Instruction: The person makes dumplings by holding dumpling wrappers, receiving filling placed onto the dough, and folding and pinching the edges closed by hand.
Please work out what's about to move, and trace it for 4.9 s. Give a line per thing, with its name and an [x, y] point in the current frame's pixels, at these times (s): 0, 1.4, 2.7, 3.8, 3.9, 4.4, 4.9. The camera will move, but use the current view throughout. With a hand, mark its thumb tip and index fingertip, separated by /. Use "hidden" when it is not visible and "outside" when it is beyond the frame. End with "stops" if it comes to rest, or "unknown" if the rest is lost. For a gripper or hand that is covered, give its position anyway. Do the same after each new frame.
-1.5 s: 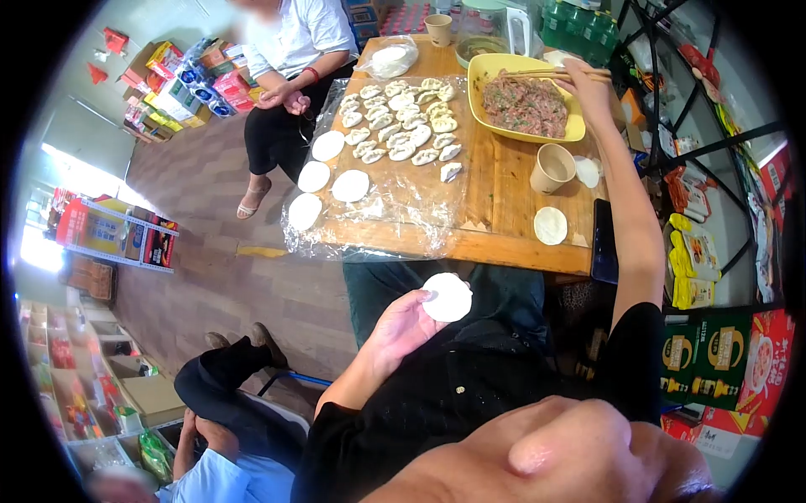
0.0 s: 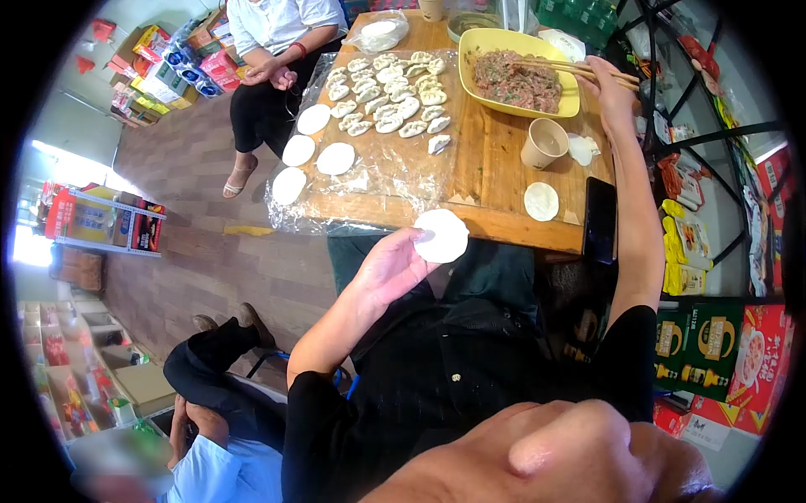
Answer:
wooden chopsticks: [577, 70] [506, 182] [576, 91] [569, 83] [556, 123] [520, 208] [517, 222]
round white dumpling wrapper: [441, 235] [426, 203] [424, 219] [435, 216] [433, 215] [422, 223] [417, 223]
left hand: [423, 232]/[442, 220] [388, 185]/[431, 185] [382, 205]/[422, 199] [391, 204]/[430, 203] [387, 198]/[431, 200] [371, 209]/[421, 203] [371, 211]/[419, 205]
right hand: [592, 61]/[586, 58] [537, 158]/[519, 157] [608, 82]/[594, 73] [613, 85]/[598, 75] [608, 116]/[590, 105] [574, 207]/[557, 196] [576, 211]/[561, 205]

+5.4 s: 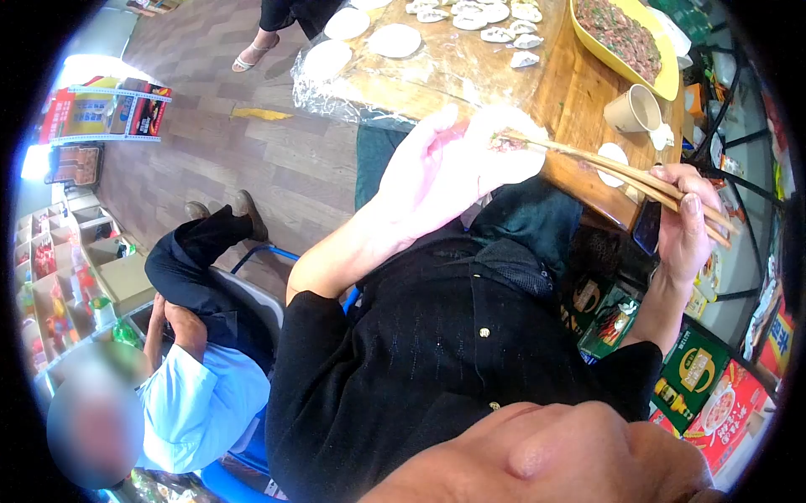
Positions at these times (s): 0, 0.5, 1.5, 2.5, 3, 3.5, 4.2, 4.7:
wooden chopsticks: [622, 174] [618, 180] [688, 94] hidden hidden hidden hidden hidden
round white dumpling wrapper: [508, 145] [511, 153] [551, 186] [604, 230] [621, 223] [606, 204] [608, 191] [612, 203]
left hand: [454, 105]/[519, 119] [459, 111]/[521, 126] [520, 147]/[560, 162] [642, 193]/[652, 156] [657, 140]/[656, 110] [605, 224]/[619, 183] [580, 251]/[602, 211] [663, 147]/[664, 120]
right hand: [684, 200]/[671, 184] [675, 211]/[659, 190] [699, 94]/[693, 90] [636, 227]/[611, 200] [655, 220]/[623, 190] [646, 196]/[612, 170] [645, 185]/[617, 159] [646, 197]/[613, 170]

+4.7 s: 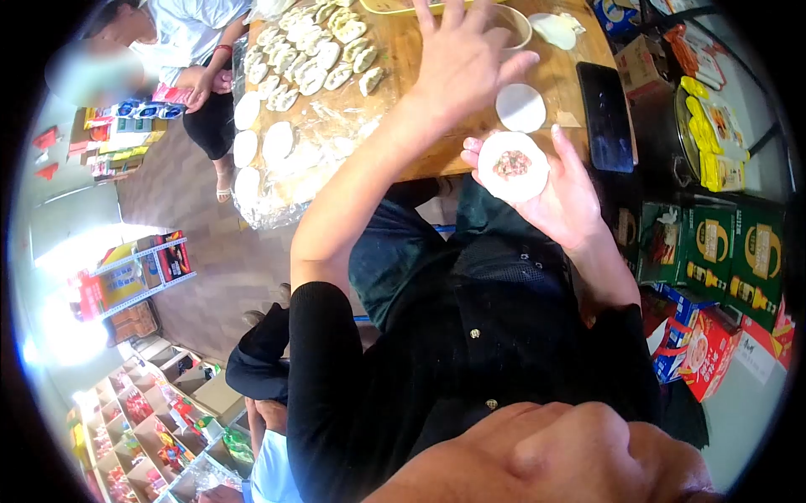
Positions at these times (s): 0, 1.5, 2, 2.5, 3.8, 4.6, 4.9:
round white dumpling wrapper: [513, 166] [512, 146] [502, 157] [480, 158] [437, 169] [392, 196] [393, 192]
left hand: [530, 57]/[512, 25] [484, 196]/[504, 180] [483, 186]/[485, 181] [472, 163]/[465, 156] [429, 177]/[419, 169] [403, 204]/[397, 180] [390, 196]/[384, 185]
right hand: [554, 127]/[490, 131] [560, 106]/[509, 101] [537, 128]/[493, 119] [493, 170]/[474, 131] [461, 166]/[445, 152] [413, 194]/[405, 184] [420, 186]/[418, 176]

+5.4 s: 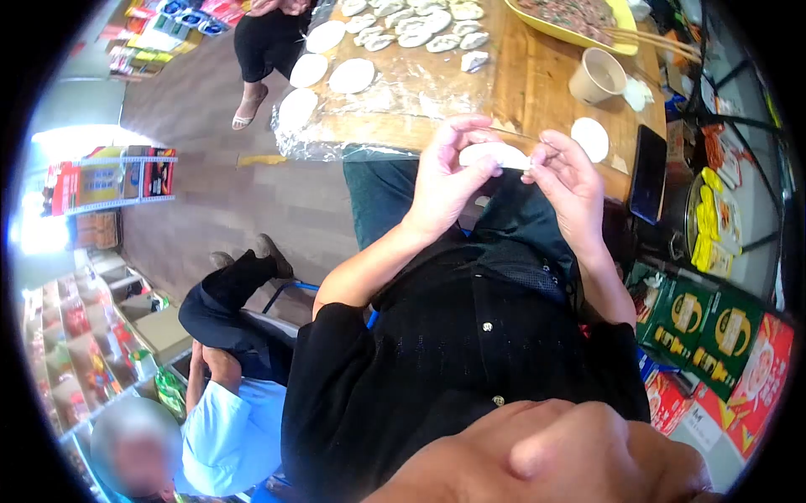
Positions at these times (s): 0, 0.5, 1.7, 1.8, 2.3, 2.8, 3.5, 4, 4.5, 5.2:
round white dumpling wrapper: [496, 156] [504, 166] [505, 165] [505, 164] [495, 164] [494, 164] [497, 165] [489, 176] [490, 184] [468, 176]
left hand: [499, 159]/[491, 122] [513, 169]/[505, 126] [506, 171]/[505, 125] [505, 170]/[508, 126] [496, 164]/[493, 121] [492, 167]/[492, 122] [497, 167]/[491, 123] [488, 174]/[469, 125] [482, 184]/[471, 138] [474, 182]/[446, 118]
right hand: [535, 168]/[538, 135] [531, 178]/[546, 135] [516, 178]/[541, 140] [517, 172]/[546, 133] [510, 172]/[535, 128] [505, 169]/[530, 123] [505, 170]/[529, 127] [502, 183]/[518, 133] [495, 186]/[504, 145] [485, 174]/[476, 144]

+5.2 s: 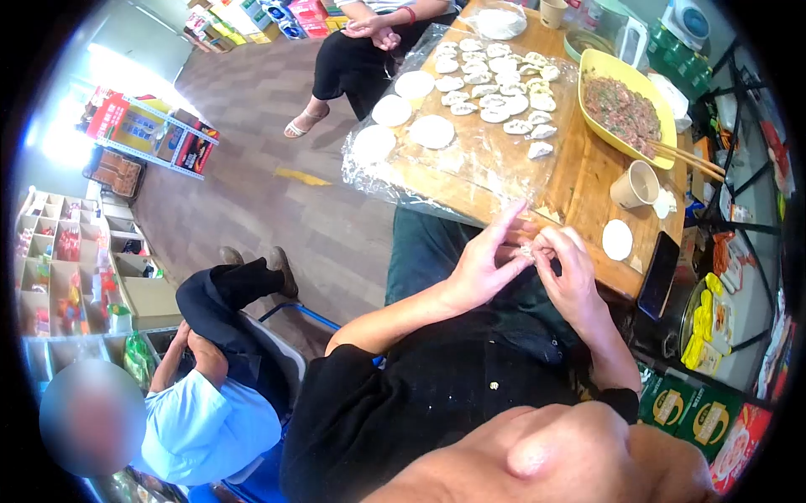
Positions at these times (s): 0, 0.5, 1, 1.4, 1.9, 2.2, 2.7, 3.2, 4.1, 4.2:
round white dumpling wrapper: [525, 251] [521, 227] [520, 228] [518, 219] [473, 120] stops
round white dumpling wrapper: [431, 132] [431, 132] [431, 132] [431, 132] [431, 132] [431, 132] [431, 132] [431, 132] [481, 156] [494, 166]
left hand: [527, 258]/[521, 199] [517, 224]/[507, 178] [518, 230]/[527, 187] [517, 219]/[537, 185] [474, 119]/[486, 88] [474, 120]/[485, 89] [462, 122]/[470, 85] [430, 133]/[431, 90] [464, 146]/[470, 101] [482, 158]/[488, 108]
right hand: [537, 254]/[542, 227] [535, 244]/[545, 207] [530, 234]/[535, 201] [528, 224]/[533, 191] [565, 205]/[568, 180] [562, 212]/[563, 188] [583, 233]/[577, 217] [580, 235]/[571, 225] [556, 222]/[551, 209] [555, 212]/[554, 191]

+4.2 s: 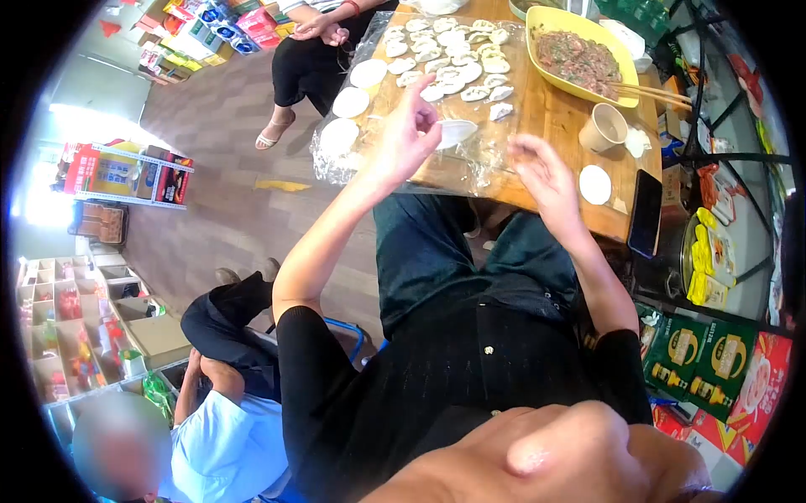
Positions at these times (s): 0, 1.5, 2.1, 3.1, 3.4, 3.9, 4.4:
wooden chopsticks: [650, 93] [650, 76] [598, 58] [617, 44] [608, 45] [612, 44] [596, 60]
round white dumpling wrapper: [452, 133] [530, 225] [529, 205] [522, 174] [518, 175] stops
left hand: [437, 127]/[433, 79] [536, 202]/[546, 208] [518, 181]/[545, 183] [516, 151]/[538, 159] [508, 153]/[527, 159] stops
right hand: [518, 164]/[513, 145] [645, 65]/[638, 67] [587, 48]/[584, 41] [618, 36]/[612, 35] [606, 40]/[600, 38] [605, 35]/[600, 35] [587, 55]/[580, 51]

